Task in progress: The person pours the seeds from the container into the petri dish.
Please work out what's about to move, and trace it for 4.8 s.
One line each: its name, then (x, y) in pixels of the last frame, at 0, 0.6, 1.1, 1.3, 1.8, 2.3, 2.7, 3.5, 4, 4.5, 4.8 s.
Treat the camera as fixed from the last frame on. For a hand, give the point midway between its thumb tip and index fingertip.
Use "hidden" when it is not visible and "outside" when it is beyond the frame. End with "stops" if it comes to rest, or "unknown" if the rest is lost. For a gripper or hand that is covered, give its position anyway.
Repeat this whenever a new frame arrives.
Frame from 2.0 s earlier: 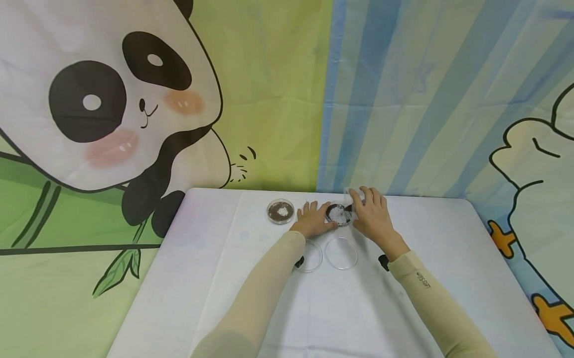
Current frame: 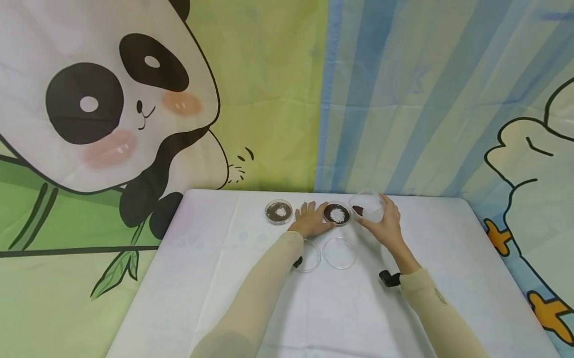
clear plastic seed container: (366, 207) (378, 215) (402, 220) (413, 223) (425, 231) stops
right hand: (369, 208) (386, 216) (410, 221) (421, 223) (432, 231) (432, 233) (433, 224) (376, 219) (368, 217) stops

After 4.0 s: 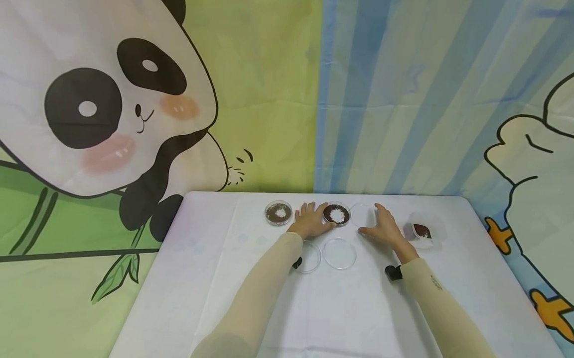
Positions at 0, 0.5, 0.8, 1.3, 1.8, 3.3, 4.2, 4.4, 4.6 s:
clear petri dish lid: (364, 215) (364, 215) (363, 216) (363, 215) (362, 215) (345, 206) (335, 208) stops
right hand: (367, 216) (366, 216) (365, 215) (366, 214) (364, 212) (340, 202) (331, 204) stops

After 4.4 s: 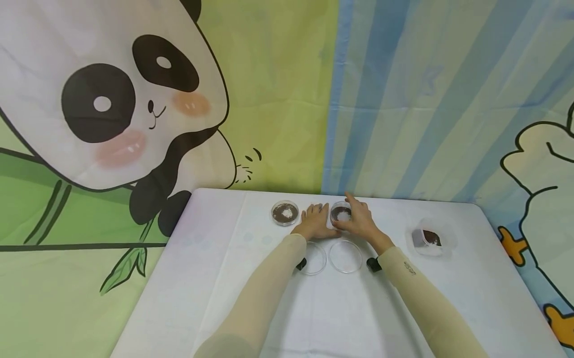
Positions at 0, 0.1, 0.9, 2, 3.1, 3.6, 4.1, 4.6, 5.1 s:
clear plastic seed container: (432, 238) (432, 238) (432, 238) (432, 238) (432, 238) (432, 238) (434, 237) (433, 236) (419, 234)
left hand: (333, 218) (333, 219) (331, 220) (317, 236) (296, 260) (300, 258) (301, 259) unknown
right hand: (338, 207) (338, 208) (335, 209) (356, 229) (394, 244) (432, 237) (442, 238) (440, 238) (422, 233)

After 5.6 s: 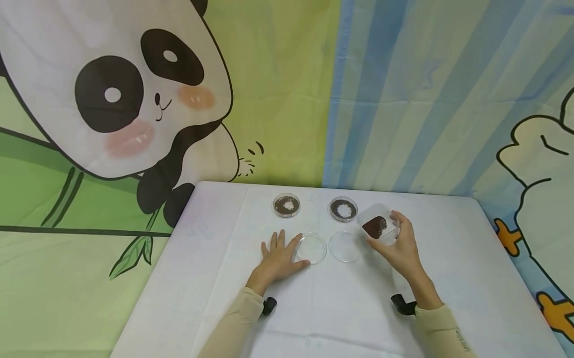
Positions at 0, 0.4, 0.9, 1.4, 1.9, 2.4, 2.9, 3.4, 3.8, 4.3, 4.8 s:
clear plastic seed container: (378, 225) (359, 232) (342, 238) (339, 239) (336, 238) (335, 238) stops
right hand: (381, 226) (357, 233) (338, 240) (332, 243) (329, 242) (328, 243) (326, 242) stops

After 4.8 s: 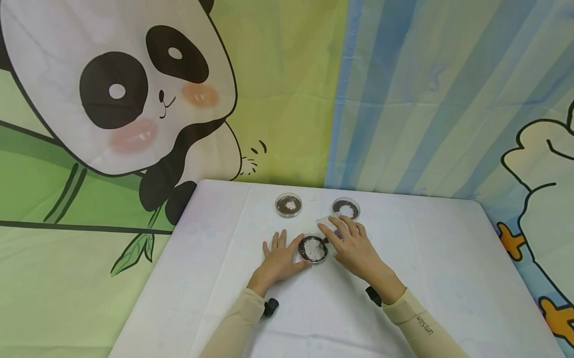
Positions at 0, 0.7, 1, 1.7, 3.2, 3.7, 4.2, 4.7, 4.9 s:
clear plastic seed container: (334, 237) (333, 237) (333, 236) (335, 238) (376, 230) (408, 227) (429, 234) stops
right hand: (325, 243) (325, 243) (325, 243) (326, 243) (382, 232) (414, 229) (435, 233) stops

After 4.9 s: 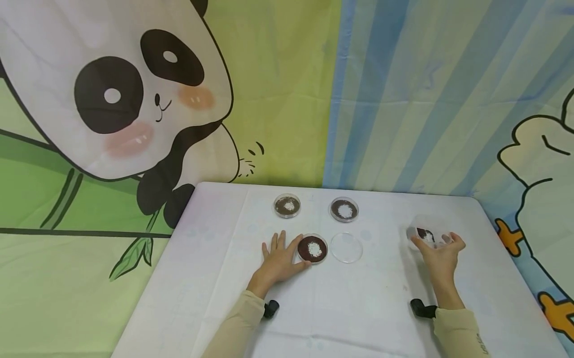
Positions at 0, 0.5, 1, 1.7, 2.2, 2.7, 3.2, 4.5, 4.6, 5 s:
clear petri dish lid: (346, 248) (346, 248) (346, 248) (346, 248) (346, 248) (344, 248) (343, 248) (337, 244) (335, 243) (327, 243)
right hand: (435, 235) (435, 228) (399, 223) (353, 245) (351, 250) (348, 251) (346, 247) (332, 241) (330, 241) (321, 240)

